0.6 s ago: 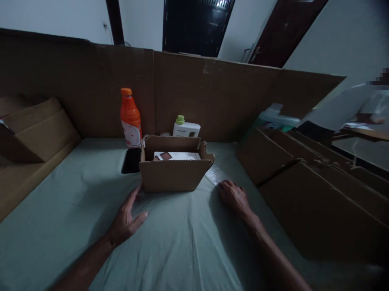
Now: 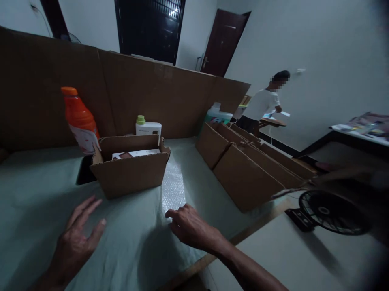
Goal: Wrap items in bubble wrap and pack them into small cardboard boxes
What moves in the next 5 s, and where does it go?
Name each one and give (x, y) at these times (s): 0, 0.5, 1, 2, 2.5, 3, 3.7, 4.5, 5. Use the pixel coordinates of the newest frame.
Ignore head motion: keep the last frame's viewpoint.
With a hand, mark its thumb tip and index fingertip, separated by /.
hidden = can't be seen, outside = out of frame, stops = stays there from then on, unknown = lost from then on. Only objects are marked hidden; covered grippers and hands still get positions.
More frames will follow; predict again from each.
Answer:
bubble wrap strip: (174, 192) (168, 219) (169, 217) (167, 221) (165, 218) (164, 215) (164, 229) (152, 240) (160, 253)
left hand: (101, 215)/(101, 201) (157, 252)/(168, 231) (155, 234)/(156, 219) (151, 255)/(162, 237) unknown
right hand: (174, 223)/(166, 218) (173, 245)/(167, 243) (183, 230)/(180, 212) (178, 250)/(171, 247) unknown

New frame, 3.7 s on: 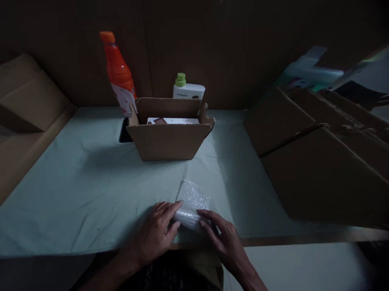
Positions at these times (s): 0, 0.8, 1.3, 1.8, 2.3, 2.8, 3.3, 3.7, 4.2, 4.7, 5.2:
bubble wrap strip: (192, 207) (179, 212) (184, 225) (181, 233) (189, 174) (149, 115) (138, 113) (141, 119) (143, 120) (144, 121) (145, 122)
left hand: (176, 220)/(185, 202) (179, 221)/(180, 204) (175, 227)/(168, 197) (173, 240)/(181, 227) (137, 155)/(125, 127) (137, 138)/(139, 129) (141, 143)/(137, 121) (138, 146)/(136, 124) (134, 142)/(130, 123) (141, 144)/(138, 127) (142, 144)/(141, 131)
right hand: (203, 221)/(197, 212) (187, 226)/(183, 216) (186, 226)/(185, 215) (185, 238)/(184, 222) (198, 170)/(200, 161) (152, 109)/(158, 111) (140, 117)/(142, 118) (136, 113)/(141, 121) (141, 120)/(144, 117) (145, 121)/(146, 120) (215, 118)/(216, 114)

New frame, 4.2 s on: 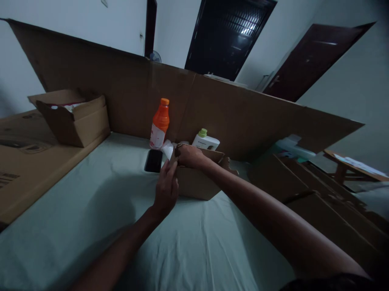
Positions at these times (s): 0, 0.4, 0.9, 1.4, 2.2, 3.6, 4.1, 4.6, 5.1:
small cardboard box containing a white carton: (199, 178) (199, 177) (202, 174) (211, 179) (223, 205) (251, 194) (260, 180) (262, 180) (266, 180)
bubble wrap strip: (181, 161) (181, 161) (181, 162) (193, 163) (219, 217) (264, 208) (268, 185) (269, 185) hidden
left hand: (174, 178)/(177, 162) (173, 179)/(175, 165) (175, 179)/(175, 168) (187, 185)/(186, 172) unknown
right hand: (178, 159)/(177, 157) (179, 160)/(178, 159) (244, 174)/(242, 171) (231, 196)/(228, 192) (257, 218)/(253, 204) (263, 220)/(263, 210) (257, 211)/(264, 204) (269, 214)/(270, 206) (280, 194)/(280, 190)

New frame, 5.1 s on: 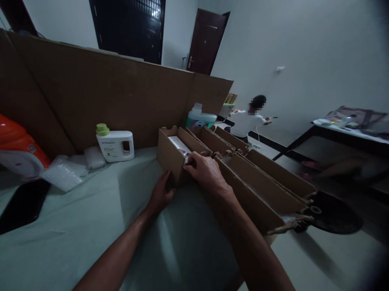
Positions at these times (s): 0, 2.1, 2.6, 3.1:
left hand: (173, 189)/(170, 172) outside unknown
right hand: (186, 167)/(188, 161) (68, 233)/(68, 223) (57, 235)/(58, 222) (31, 247)/(40, 233)

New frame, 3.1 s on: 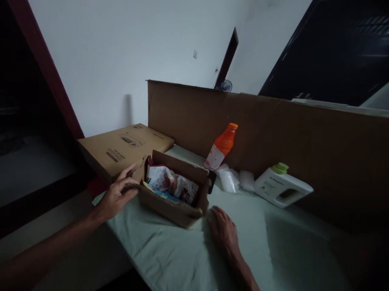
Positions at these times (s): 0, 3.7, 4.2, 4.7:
small cardboard box containing snack bags: (174, 189) (264, 209) stops
left hand: (138, 187)/(138, 189) (206, 188)/(206, 175) (206, 187)/(206, 175) (211, 188)/(217, 182)

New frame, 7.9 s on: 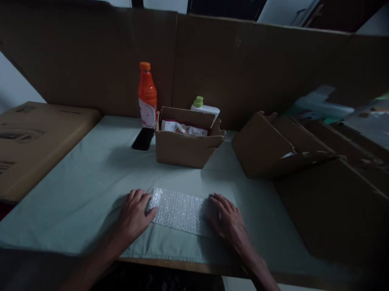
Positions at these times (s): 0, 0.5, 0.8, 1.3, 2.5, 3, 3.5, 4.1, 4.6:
bubble wrap strip: (181, 212) (178, 220) (176, 220) (173, 203) (176, 203) (171, 217) (204, 161) (176, 132) (179, 134)
left hand: (152, 205)/(152, 201) (165, 182)/(170, 168) (154, 243)/(175, 226) (162, 217)/(165, 195) (156, 217)/(154, 197) (167, 215)/(165, 199) (166, 148)/(169, 132) (165, 144)/(171, 141) (156, 146)/(148, 129)
right hand: (211, 214)/(209, 203) (188, 251)/(193, 220) (188, 251)/(183, 239) (190, 237)/(181, 224) (184, 214)/(179, 208) (182, 221)/(182, 205) (217, 169)/(216, 164) (186, 138)/(183, 138) (231, 142)/(231, 140)

